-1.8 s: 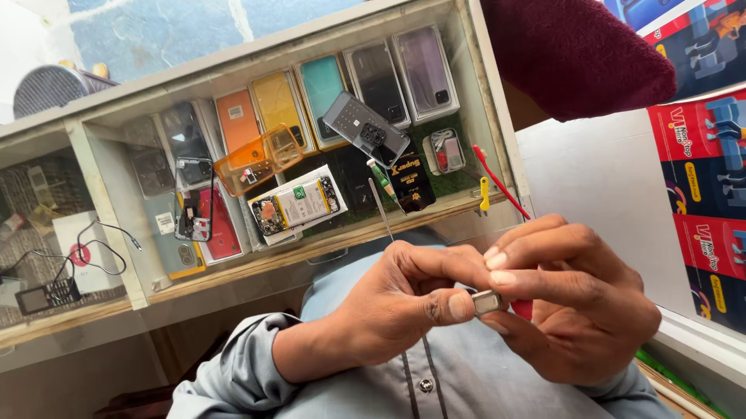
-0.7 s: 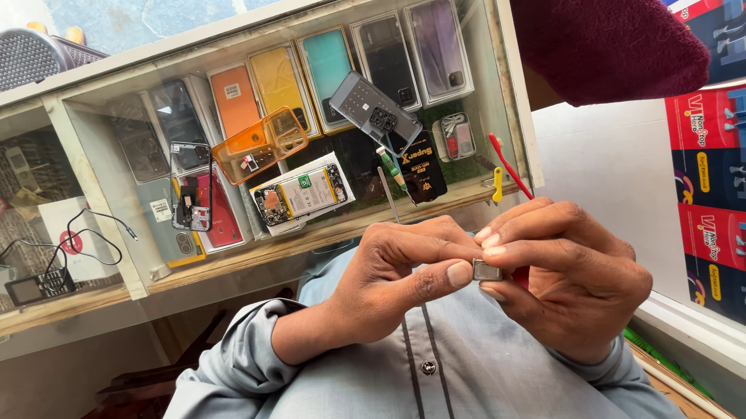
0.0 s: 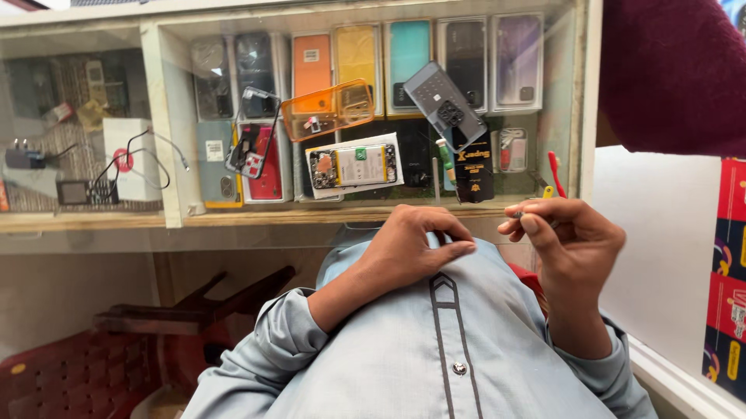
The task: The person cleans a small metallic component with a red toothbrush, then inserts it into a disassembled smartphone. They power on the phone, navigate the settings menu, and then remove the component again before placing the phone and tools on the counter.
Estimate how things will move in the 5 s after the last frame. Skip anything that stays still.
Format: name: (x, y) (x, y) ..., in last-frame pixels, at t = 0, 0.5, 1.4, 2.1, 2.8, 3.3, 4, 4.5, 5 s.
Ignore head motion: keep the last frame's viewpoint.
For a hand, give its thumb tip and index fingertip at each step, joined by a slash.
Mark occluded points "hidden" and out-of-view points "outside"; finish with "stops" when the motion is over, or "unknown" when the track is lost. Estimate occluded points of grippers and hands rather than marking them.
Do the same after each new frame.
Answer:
small metallic speaker component: (519, 215) hidden hidden hidden (417, 184) (427, 191) (467, 180) (459, 195) (450, 198)
black plastic speaker housing: (241, 150) (241, 150) (241, 150) (244, 159) (362, 152) (400, 177) (342, 170) (346, 188) (356, 198)
left hand: (476, 247)/(474, 242) (361, 205)/(358, 204) (307, 171)/(302, 179) (254, 151)/(247, 155) (350, 171)/(348, 157) (382, 189)/(385, 173) (333, 182)/(329, 166) (338, 199)/(334, 182) (348, 210)/(343, 189)
right hand: (528, 213)/(528, 208) (529, 182)/(529, 181) (524, 183)/(523, 182) (479, 173)/(482, 166) (423, 185)/(423, 174) (436, 190)/(435, 172) (483, 177)/(481, 173) (467, 195)/(468, 189) (458, 200)/(458, 190)

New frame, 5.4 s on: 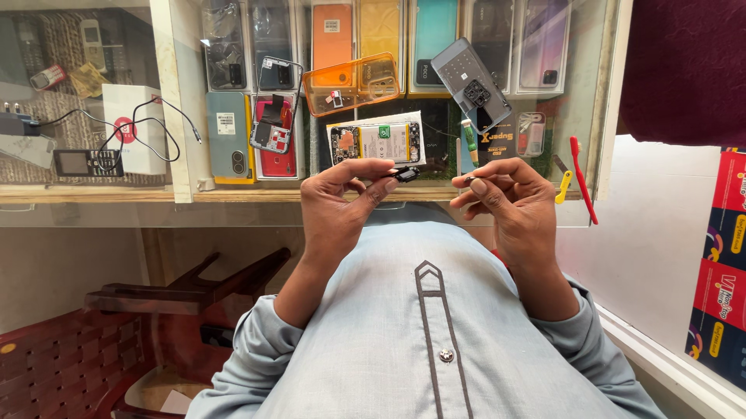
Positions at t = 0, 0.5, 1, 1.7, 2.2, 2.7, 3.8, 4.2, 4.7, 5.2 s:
black plastic speaker housing: (404, 175) (443, 174) (459, 178) (462, 181) (462, 181) (468, 187) (465, 191) (463, 196) (454, 186) (444, 185)
left hand: (393, 182)/(389, 165) (430, 182)/(428, 175) (446, 189)/(449, 178) (448, 187)/(455, 178) (446, 185)/(452, 179) (451, 197)/(456, 187) (457, 201)/(457, 188) (460, 210)/(461, 195) (429, 185)/(437, 184) (431, 188)/(433, 189)
right hand: (478, 181)/(478, 174) (483, 185)/(484, 175) (479, 190)/(487, 174) (475, 185)/(481, 173) (477, 182)/(485, 173) (480, 193)/(497, 172) (479, 201)/(473, 194) (473, 203)/(468, 201) (462, 195)/(459, 185) (457, 181)/(452, 178)

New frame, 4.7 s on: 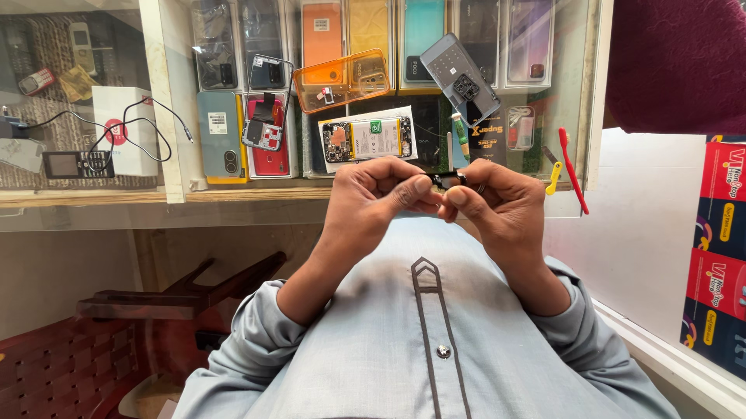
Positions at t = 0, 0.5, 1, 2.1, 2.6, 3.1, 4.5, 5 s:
black plastic speaker housing: (446, 180) (438, 180) (443, 171) (458, 167) (459, 154) (461, 142) (479, 167) (480, 173)
disassembled smartphone: (367, 139) (367, 139) (367, 139) (378, 140) (376, 146) (385, 158) (442, 214) (445, 216)
left hand: (422, 180)/(430, 179) (425, 184)/(426, 185) (420, 178)/(424, 178) (396, 161)/(391, 119) (394, 168)/(385, 130) (404, 143)/(402, 128) (446, 186)/(450, 167) (445, 189)/(450, 173)
right hand: (455, 190)/(452, 181) (450, 177)/(445, 174) (445, 178)/(439, 175) (462, 170)/(463, 164) (467, 162)/(468, 153) (472, 142)/(470, 129) (501, 158)/(502, 143) (503, 164)/(505, 152)

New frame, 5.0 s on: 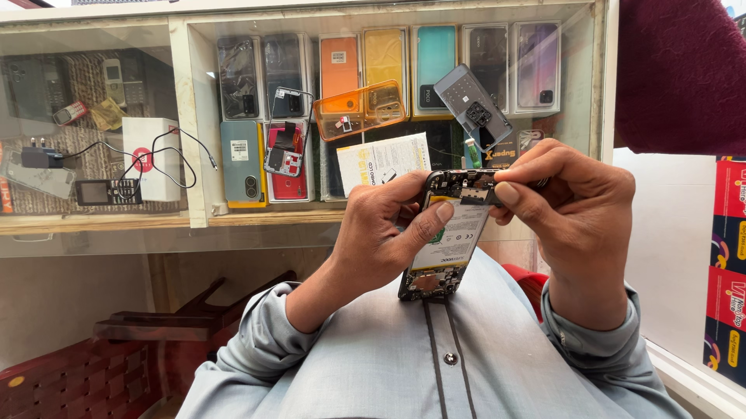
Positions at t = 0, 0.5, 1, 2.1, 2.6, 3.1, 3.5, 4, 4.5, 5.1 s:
black plastic speaker housing: (481, 194) (484, 199) (483, 199) (490, 204) (490, 205) (493, 215) (495, 221) (502, 229) (492, 210) (483, 204)
disassembled smartphone: (449, 235) (451, 235) (450, 235) (455, 235) (455, 236) (460, 241) (462, 243) (466, 247) (465, 241) (459, 241)
left hand: (449, 210)/(453, 194) (449, 210)/(454, 194) (451, 209)/(457, 192) (455, 206)/(458, 194) (452, 207)/(454, 196) (458, 216)/(456, 215) (457, 217)/(456, 218) (461, 221)/(463, 225) (454, 208)/(453, 216) (447, 205)/(445, 218)
right hand: (503, 186)/(505, 174) (504, 189)/(508, 187) (502, 187)/(507, 186) (513, 190)/(516, 195) (512, 192)/(516, 196) (516, 199)/(525, 196) (522, 206)/(533, 205) (530, 209)/(541, 214) (509, 206)/(528, 195) (501, 194)/(517, 176)

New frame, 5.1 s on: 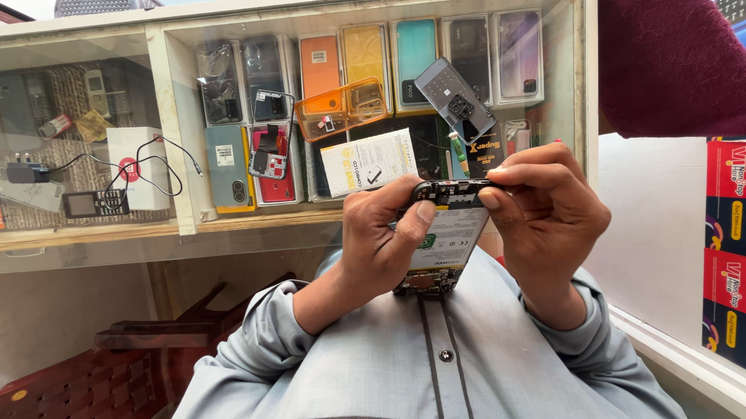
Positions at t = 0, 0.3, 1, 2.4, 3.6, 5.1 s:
black plastic speaker housing: (466, 199) (465, 189) (462, 198) (422, 165) hidden hidden
disassembled smartphone: (442, 237) (439, 234) (438, 237) (401, 229) (356, 133) (388, 142)
left hand: (430, 202)/(430, 215) (437, 185)/(430, 204) (446, 198)/(440, 200) (396, 163)/(409, 169) (394, 192)/(356, 140) (418, 194)/(388, 145)
right hand: (483, 188)/(498, 169) (517, 173)/(492, 165) (487, 194)/(482, 182) (428, 188)/(426, 171) (382, 187)/(387, 154) (420, 136)/(413, 137)

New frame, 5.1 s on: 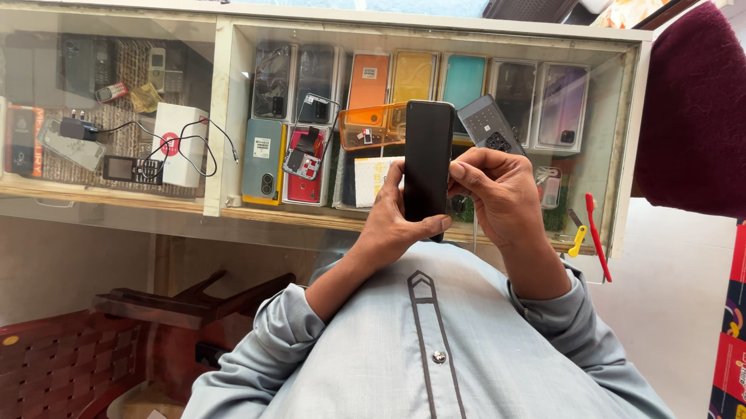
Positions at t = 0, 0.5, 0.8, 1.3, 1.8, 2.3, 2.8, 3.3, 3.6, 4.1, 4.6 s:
left hand: (446, 222)/(424, 169) (448, 219)/(424, 167) (449, 216)/(425, 163) (451, 216)/(426, 164) (453, 213)/(430, 162) (454, 212)/(432, 161) (453, 214)/(431, 162) (456, 214)/(433, 163) (454, 216)/(431, 165) (453, 219)/(430, 168) (451, 206)/(416, 163)

